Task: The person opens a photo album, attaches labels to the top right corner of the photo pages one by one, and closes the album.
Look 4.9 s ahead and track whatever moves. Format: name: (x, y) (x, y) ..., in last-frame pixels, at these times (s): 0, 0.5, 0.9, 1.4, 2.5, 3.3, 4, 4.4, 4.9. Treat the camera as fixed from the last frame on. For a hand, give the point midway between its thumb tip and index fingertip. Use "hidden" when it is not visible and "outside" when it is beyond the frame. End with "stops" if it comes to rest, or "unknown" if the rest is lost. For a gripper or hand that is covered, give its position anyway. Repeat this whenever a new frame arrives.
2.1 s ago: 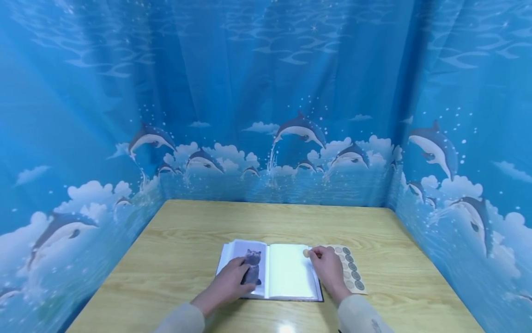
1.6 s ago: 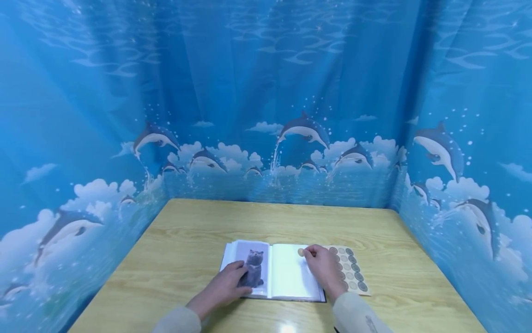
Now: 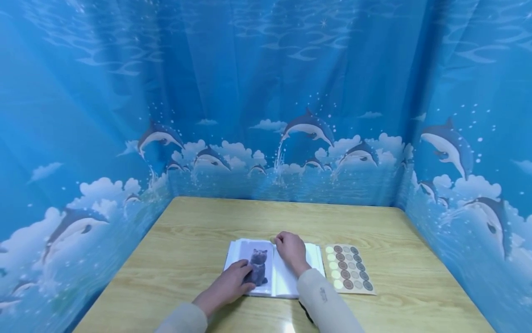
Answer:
right hand: (275, 240) (272, 241) (270, 243) (266, 247) (265, 252) (262, 253) stops

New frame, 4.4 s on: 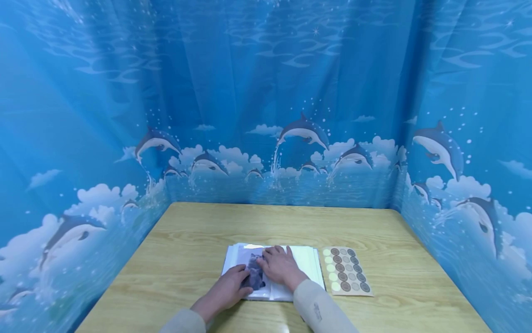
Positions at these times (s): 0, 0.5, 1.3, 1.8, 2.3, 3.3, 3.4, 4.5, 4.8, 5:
right hand: (259, 257) (259, 257) (256, 255) (256, 257) (258, 259) (261, 258) (261, 258) (259, 259) (265, 261) (273, 259)

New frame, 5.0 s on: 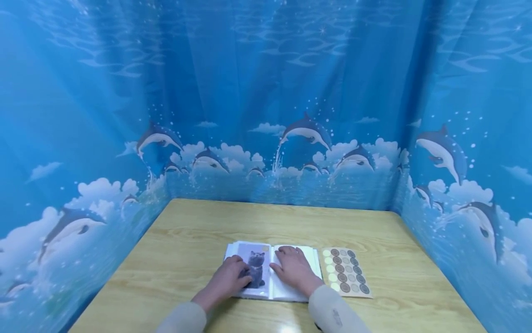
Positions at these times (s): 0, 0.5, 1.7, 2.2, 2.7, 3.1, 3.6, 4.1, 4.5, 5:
left hand: (249, 276) (244, 268) (233, 264) (233, 264) (232, 266) (230, 269) (226, 268) (225, 265) (226, 265) (234, 251)
right hand: (273, 258) (303, 253) (317, 266) (312, 266) stops

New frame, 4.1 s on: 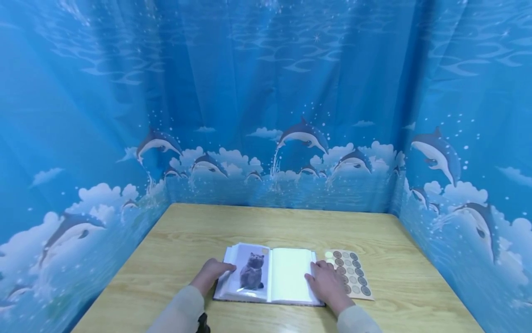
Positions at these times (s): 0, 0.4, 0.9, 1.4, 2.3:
white photo album: (270, 275) (270, 275) (270, 273) (276, 271) (290, 275)
left hand: (224, 268) (224, 268) (232, 254) (249, 247) (285, 252)

